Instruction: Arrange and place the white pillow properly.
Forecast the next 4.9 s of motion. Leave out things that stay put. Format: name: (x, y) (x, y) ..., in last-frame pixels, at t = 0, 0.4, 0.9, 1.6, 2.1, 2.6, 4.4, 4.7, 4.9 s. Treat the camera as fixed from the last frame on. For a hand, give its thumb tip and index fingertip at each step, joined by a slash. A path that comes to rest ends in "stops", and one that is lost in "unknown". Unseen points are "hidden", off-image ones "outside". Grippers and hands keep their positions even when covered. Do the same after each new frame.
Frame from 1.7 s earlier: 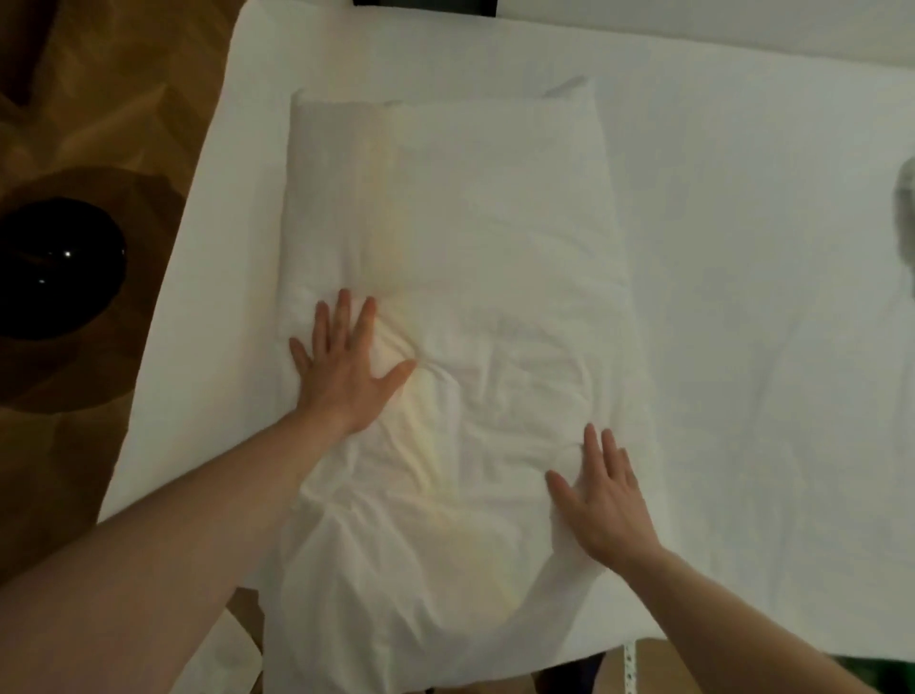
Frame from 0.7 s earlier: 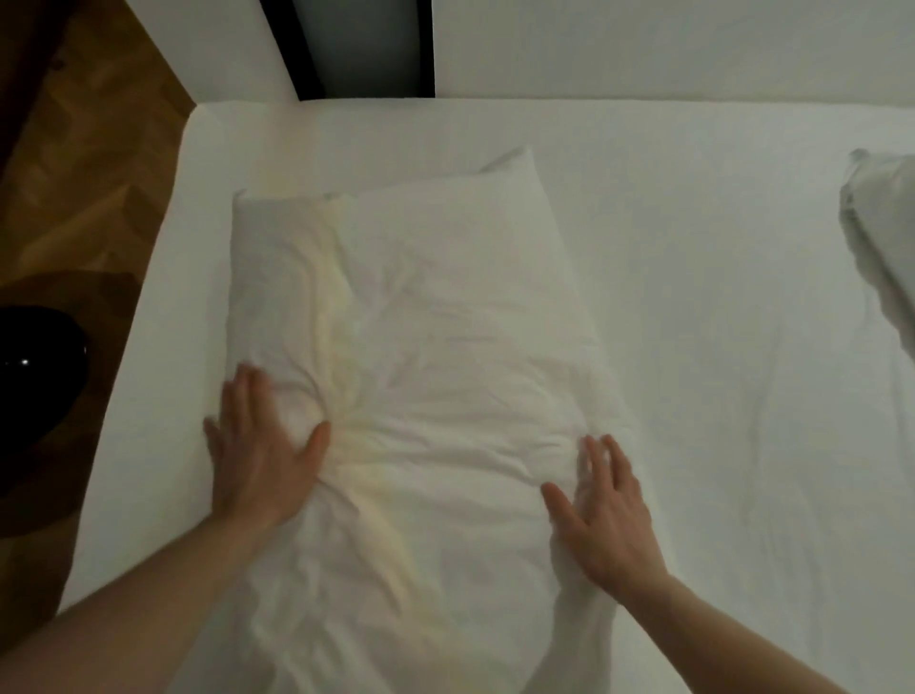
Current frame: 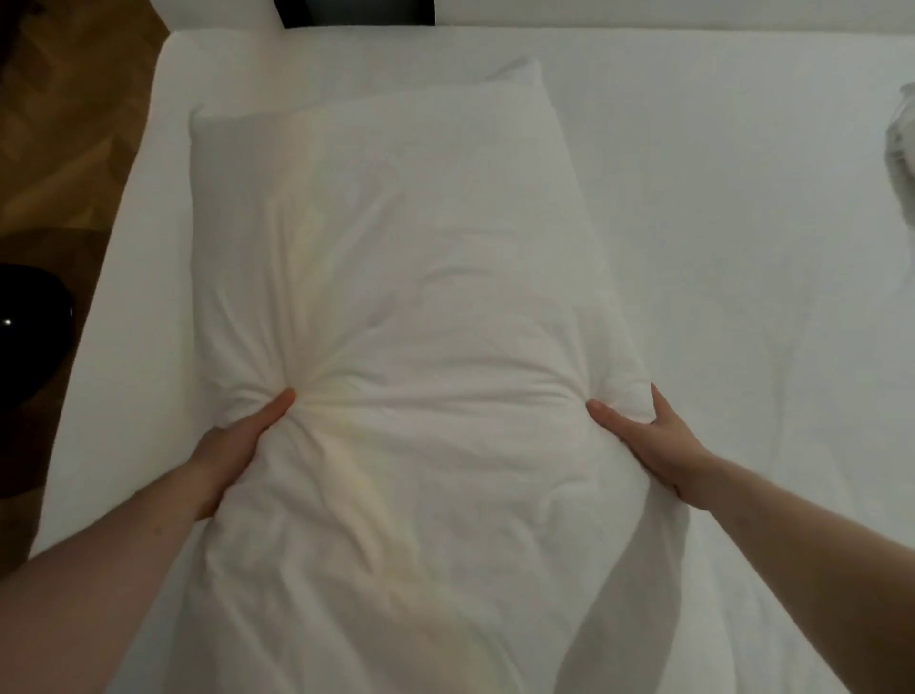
folded white duvet: (422, 379) (449, 385) (761, 328) (845, 336) stops
white pillow: (905, 143) (905, 143) (905, 143) (905, 143) (905, 143) (905, 143) outside (801, 156) (520, 117)
left hand: (291, 393)/(247, 428) (320, 373)/(238, 368) (749, 166)/(596, 180) outside unknown
right hand: (588, 404)/(624, 388) (646, 404)/(651, 390) outside outside unknown

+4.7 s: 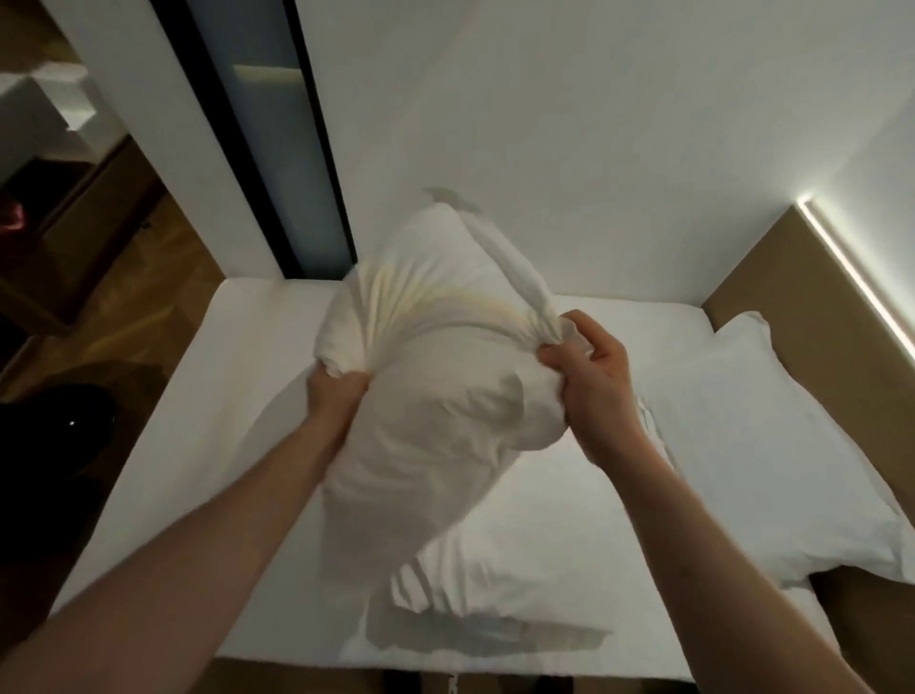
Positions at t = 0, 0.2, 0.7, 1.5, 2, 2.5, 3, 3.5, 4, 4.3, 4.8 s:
white pillow: (436, 386) (346, 363) (313, 450) stops
white pillow: (772, 458) (772, 458) (772, 458) (772, 458) (791, 456) (766, 457) (785, 467) (718, 536) (470, 400) (335, 374) (320, 440)
left hand: (374, 373)/(352, 364) (264, 337)/(242, 301) (273, 497)/(274, 471) (680, 495)/(676, 470) (739, 503)/(736, 484) (718, 508)/(715, 491) (770, 531)/(754, 517) (682, 528)/(702, 565) (415, 427)/(378, 400) (282, 388)/(246, 366) (339, 506)/(324, 487)
right hand: (539, 362)/(561, 364) (440, 378)/(443, 381) (412, 510)/(419, 480) (842, 549)/(867, 529) (862, 533)/outside (841, 519)/(873, 527) (850, 486)/(883, 503) (879, 491)/(912, 527) (576, 418)/(623, 438) (434, 400)/(463, 412) (492, 515)/(499, 499)

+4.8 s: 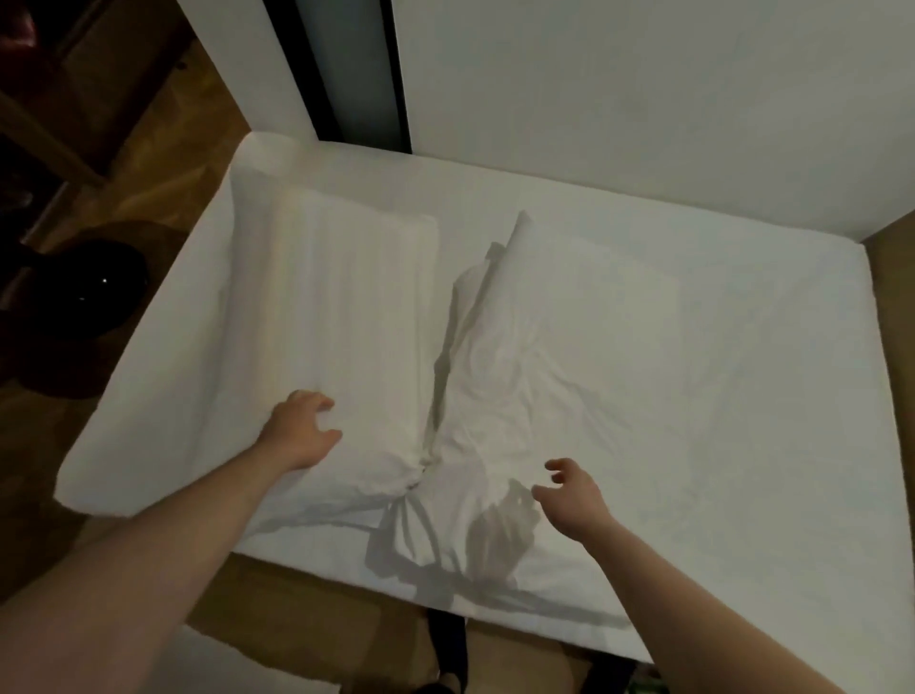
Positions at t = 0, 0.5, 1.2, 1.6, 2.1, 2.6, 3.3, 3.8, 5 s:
folded white duvet: (558, 401) (558, 401) (577, 414) (560, 418) (560, 418) (657, 415) (808, 473) (799, 479) (798, 474)
left hand: (338, 437)/(324, 409) (477, 518)/(462, 505) (489, 468)/(461, 423) (517, 380)/(460, 371) (499, 390)/(488, 383) (597, 377)/(592, 357) (800, 457)/(755, 428) (786, 536)/(774, 524) (794, 426)/(750, 406)
right hand: (536, 487)/(548, 465) (560, 596)/(578, 529) (586, 527)/(588, 497) (666, 460)/(705, 472) (655, 448)/(658, 447) (815, 451)/(823, 438) outside outside (817, 506)/(851, 477)

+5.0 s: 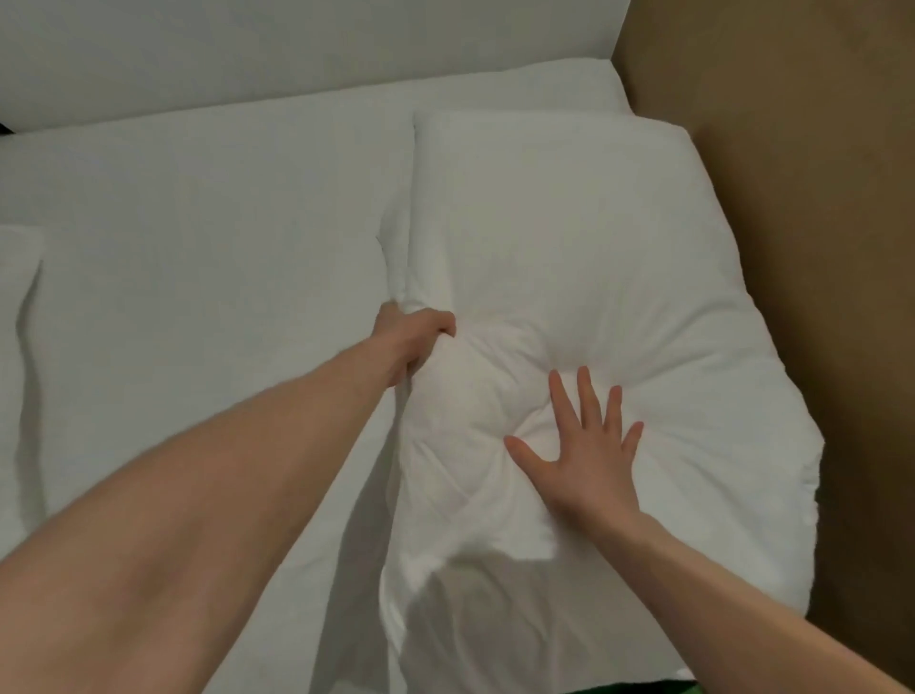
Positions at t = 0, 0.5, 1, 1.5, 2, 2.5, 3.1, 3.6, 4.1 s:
folded white duvet: (593, 372) (592, 372) (600, 375) (595, 371) (608, 377) (620, 359) stops
white pillow: (14, 358) (14, 358) (14, 358) (14, 358) (14, 358) (14, 358) outside outside outside
left hand: (458, 326)/(425, 317) (434, 377)/(394, 393) (434, 476)/(425, 496) (396, 449)/(376, 433) (368, 545)/(374, 503) outside outside outside outside
right hand: (513, 435)/(561, 371) (488, 437)/(534, 375) (488, 483)/(531, 411) (441, 578)/(498, 480) (422, 598)/(498, 534) (167, 619)/(223, 538) outside outside outside

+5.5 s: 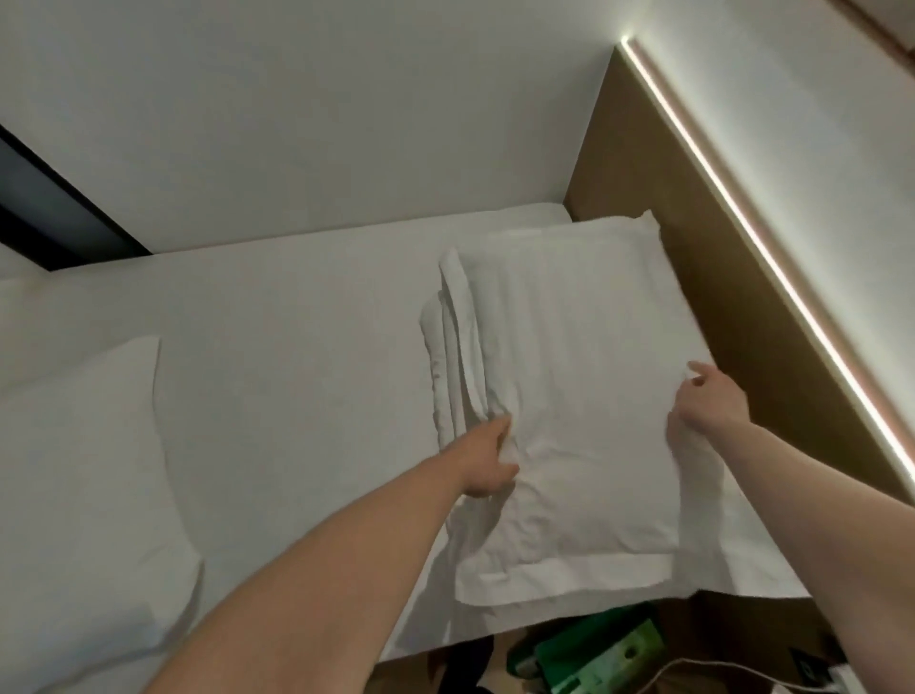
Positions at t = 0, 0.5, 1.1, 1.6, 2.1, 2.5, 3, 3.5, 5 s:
white pillow: (86, 508) (86, 508) (86, 508) (86, 508) (108, 508) (98, 514) (70, 621) (217, 612) (566, 383)
white pillow: (586, 401) (651, 600) stops
left hand: (524, 464)/(515, 423) (329, 546)/(331, 515) outside outside outside outside outside outside (516, 466)/(470, 421)
right hand: (687, 383)/(685, 371) (479, 512)/(492, 482) (140, 590)/(170, 553) (87, 592)/(132, 556) (81, 569)/(148, 541) (48, 542)/(82, 533) outside (196, 673)/(221, 644) (661, 424)/(721, 431)

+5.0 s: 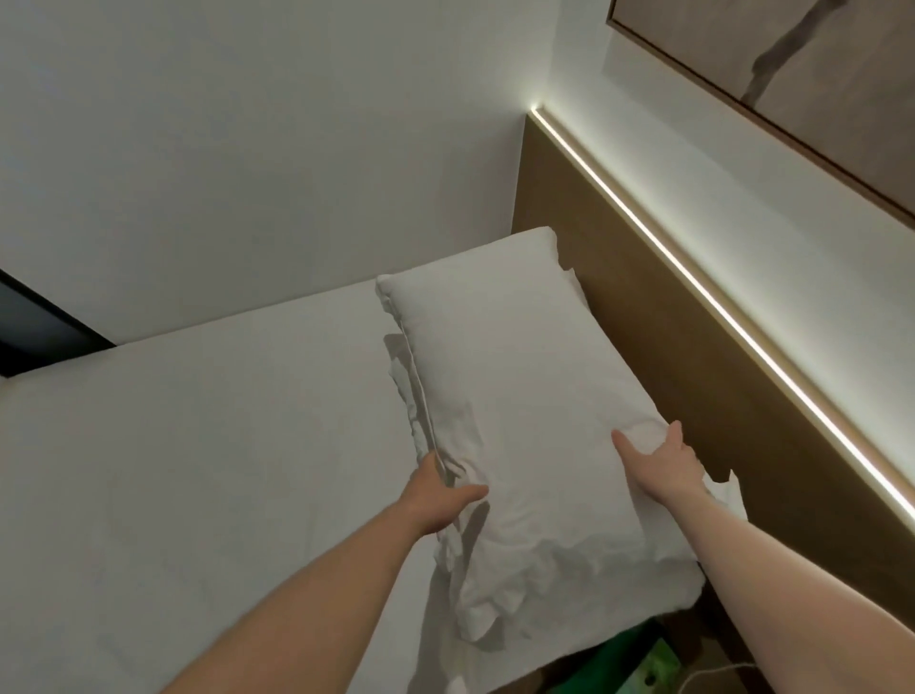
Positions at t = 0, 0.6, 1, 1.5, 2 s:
white pillow: (529, 408) (572, 372) (543, 390) (613, 386) (601, 434)
left hand: (488, 490)/(442, 456) (545, 464)/(541, 410) (512, 477)/(495, 457) (562, 418)/(580, 398) (521, 505)/(527, 456)
right hand: (617, 430)/(672, 429) (722, 396)/(715, 410) (685, 418)/(676, 438) (782, 408)/(756, 422) (633, 479)/(662, 450)

